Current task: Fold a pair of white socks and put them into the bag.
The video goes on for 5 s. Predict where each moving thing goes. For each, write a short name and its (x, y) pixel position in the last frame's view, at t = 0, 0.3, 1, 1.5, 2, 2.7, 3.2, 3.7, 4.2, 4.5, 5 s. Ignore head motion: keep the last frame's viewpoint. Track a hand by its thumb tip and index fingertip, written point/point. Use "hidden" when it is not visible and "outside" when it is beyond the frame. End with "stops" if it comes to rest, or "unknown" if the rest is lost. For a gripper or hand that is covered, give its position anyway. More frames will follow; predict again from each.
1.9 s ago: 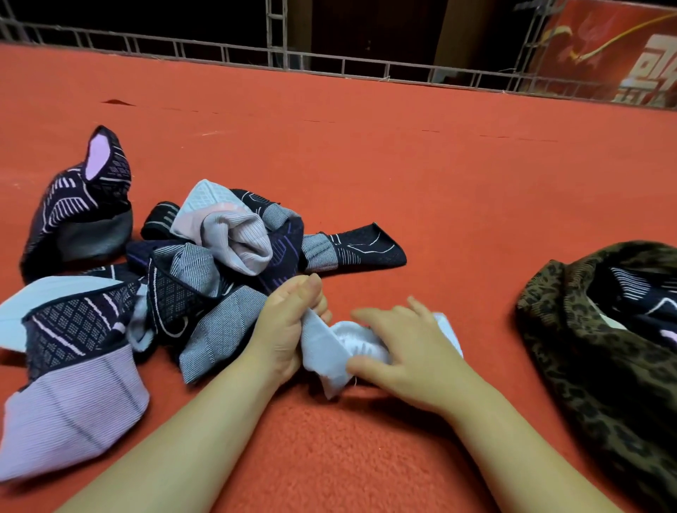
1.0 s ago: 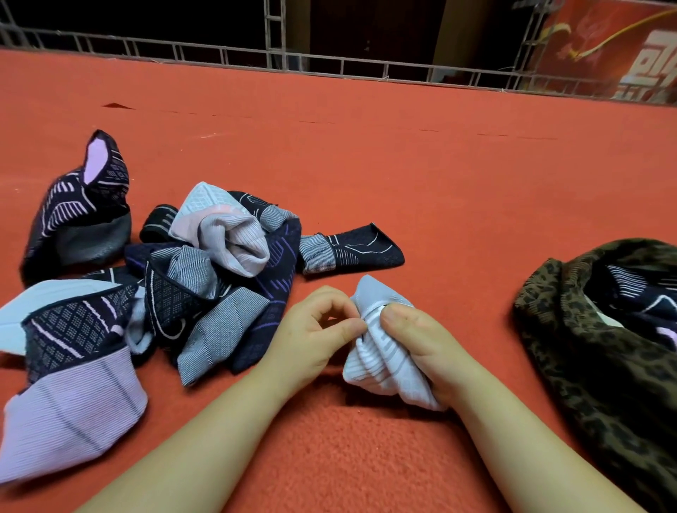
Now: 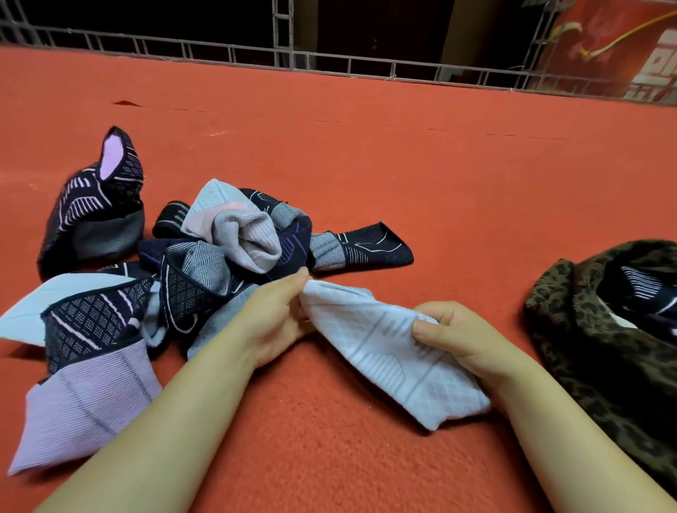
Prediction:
white sock with grey pattern: (391, 351) (388, 371) (382, 360) (378, 384) (404, 324) (385, 352) (372, 358) (370, 299) (373, 330) (375, 339) (368, 360)
left hand: (317, 272)/(338, 290) (317, 290)/(357, 288) (303, 254)/(326, 281) (350, 297)/(328, 318) (310, 265)/(317, 281) (357, 300)/(347, 297) (353, 335)/(355, 259) (344, 317)/(350, 273) (342, 353)/(344, 341) (353, 367)/(334, 357) (340, 343)/(332, 358)
right hand: (411, 333)/(401, 342) (404, 345)/(401, 357) (400, 345)/(397, 349) (393, 361)/(396, 352) (417, 293)/(418, 305) (407, 321)/(414, 331) (396, 321)/(390, 292) (401, 325)/(399, 312) (408, 356)/(407, 342) (409, 348)/(401, 343) (405, 316)/(406, 325)

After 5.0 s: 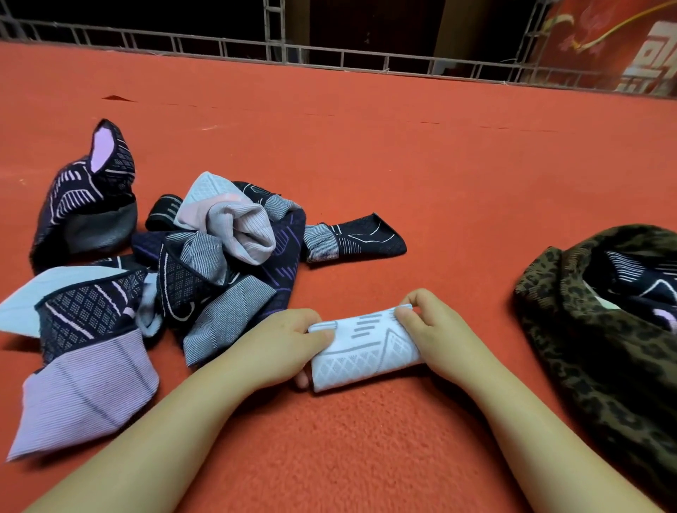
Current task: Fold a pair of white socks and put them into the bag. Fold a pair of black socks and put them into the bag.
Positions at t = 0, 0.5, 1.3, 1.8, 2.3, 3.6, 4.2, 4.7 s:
white sock with grey pattern: (362, 347) (361, 381) outside outside outside hidden (627, 274) (627, 274)
black sock with white pattern: (354, 238) (354, 238) (354, 238) (354, 238) (354, 238) (355, 237) (369, 320) (362, 331)
left hand: (333, 331)/(326, 346) (343, 367)/(312, 374) (632, 324)/(616, 299) outside outside (322, 264)/(327, 270) (358, 307)/(362, 315) (334, 268)/(320, 301)
right hand: (397, 304)/(398, 313) (371, 324)/(404, 346) outside outside outside (320, 242)/(340, 253) (385, 273)/(369, 283) (367, 299)/(395, 315)

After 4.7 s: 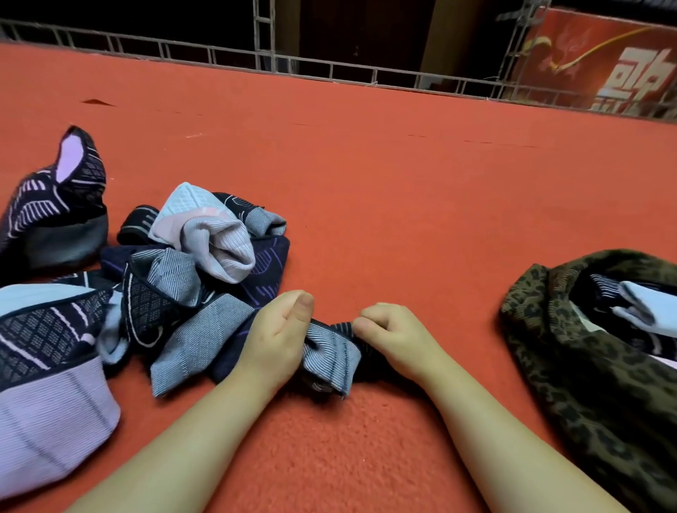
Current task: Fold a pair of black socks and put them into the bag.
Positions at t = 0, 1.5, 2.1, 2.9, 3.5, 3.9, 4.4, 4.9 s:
black sock with white pattern: (344, 354) (355, 301) (356, 360) (359, 334) (345, 332) (328, 362) (345, 225) (341, 320)
left hand: (312, 290)/(299, 323) (304, 284)/(306, 293) (302, 280)/(305, 294) (276, 274)/(281, 280) (327, 299)/(332, 292) (320, 316)/(332, 303) (327, 255)/(312, 202) (321, 349)/(325, 323)
right hand: (348, 321)/(378, 336) (367, 291)/(346, 298) (391, 312)/(388, 320) (385, 293)/(402, 301) (375, 282)/(391, 282) (360, 312)/(355, 279) (356, 256)/(363, 222) (361, 350)/(358, 321)

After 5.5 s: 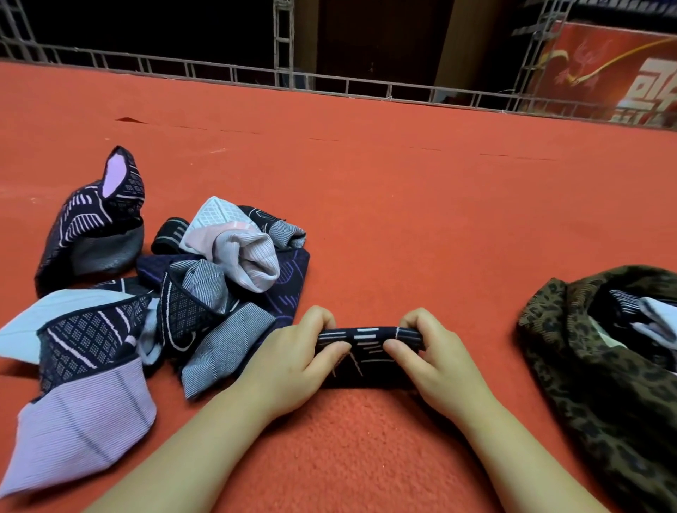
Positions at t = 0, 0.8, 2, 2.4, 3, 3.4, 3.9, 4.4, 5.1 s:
black sock with white pattern: (368, 354) (356, 387) outside outside outside outside stops
black sock with white pattern: (207, 319) (207, 319) (207, 319) (207, 319) (207, 319) (207, 319) (207, 319) (207, 319) (373, 380)
left hand: (347, 348)/(331, 343) (358, 398)/(320, 392) outside outside outside outside (332, 386)/(328, 401) (238, 348)/(204, 325) (370, 383)/(344, 371)
right hand: (385, 343)/(402, 343) (372, 353)/(395, 372) outside outside outside outside (394, 371)/(404, 378) (294, 378)/(294, 385) (399, 338)/(376, 312)

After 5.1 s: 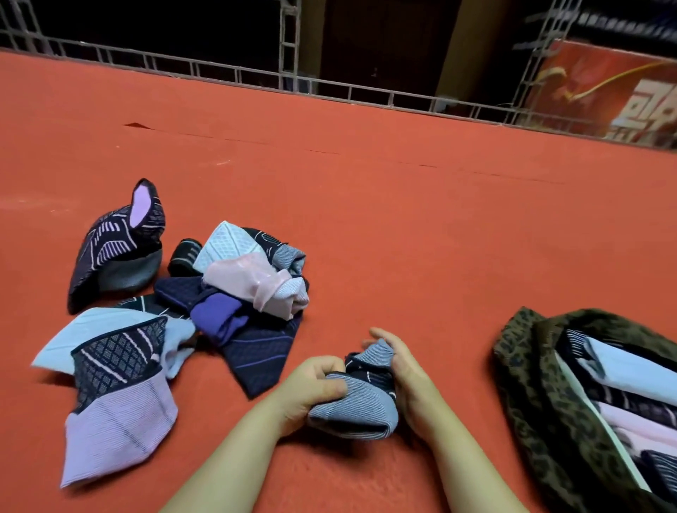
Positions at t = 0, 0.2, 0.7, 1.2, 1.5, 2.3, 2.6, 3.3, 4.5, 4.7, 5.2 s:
black sock with white pattern: (360, 393) (353, 381) (365, 352) (362, 356) (363, 365) (351, 360) (348, 365) (357, 393) (379, 414) (373, 426) (364, 423)
left hand: (356, 399)/(336, 387) (343, 375)/(329, 371) (296, 310)/(299, 330) (348, 347)/(345, 336) (344, 351)/(341, 352) (295, 312)/(313, 316) (294, 308)/(308, 330) (333, 340)/(337, 341) (318, 313)/(320, 316) (360, 367)/(357, 341) (308, 326)/(312, 318)
right hand: (381, 365)/(364, 336) (373, 357)/(364, 353) (408, 327)/(408, 344) (378, 336)/(363, 334) (383, 345)/(357, 337) (398, 332)/(382, 334) (394, 330)/(378, 337) (399, 354)/(367, 356) (392, 361)/(365, 349) (380, 368)/(352, 361) (366, 367)/(370, 387)

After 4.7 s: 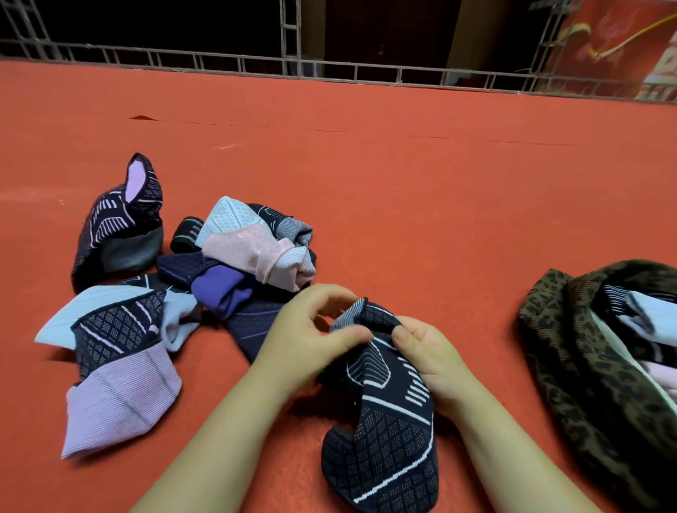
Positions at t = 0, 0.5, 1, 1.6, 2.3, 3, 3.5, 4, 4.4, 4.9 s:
black sock with white pattern: (387, 400) (378, 398) (397, 395) (352, 361) (319, 409) (417, 357) (374, 325) (389, 398) (356, 411) (354, 418)
left hand: (368, 332)/(363, 305) (311, 295)/(314, 285) (325, 292)/(328, 306) (437, 172)/(428, 166) (373, 278)/(380, 266) (359, 363)/(341, 395) (231, 283)/(245, 289) (306, 394)/(272, 293) (269, 363)/(272, 326) (272, 409)/(275, 350)
right hand: (390, 332)/(362, 331) (376, 334)/(382, 356) (393, 323)/(391, 344) (346, 301)/(353, 273) (419, 274)/(409, 259) (466, 178)/(483, 230) (517, 237)/(507, 287) (468, 318)/(476, 344) (446, 421)/(445, 368) (453, 402)/(452, 348)

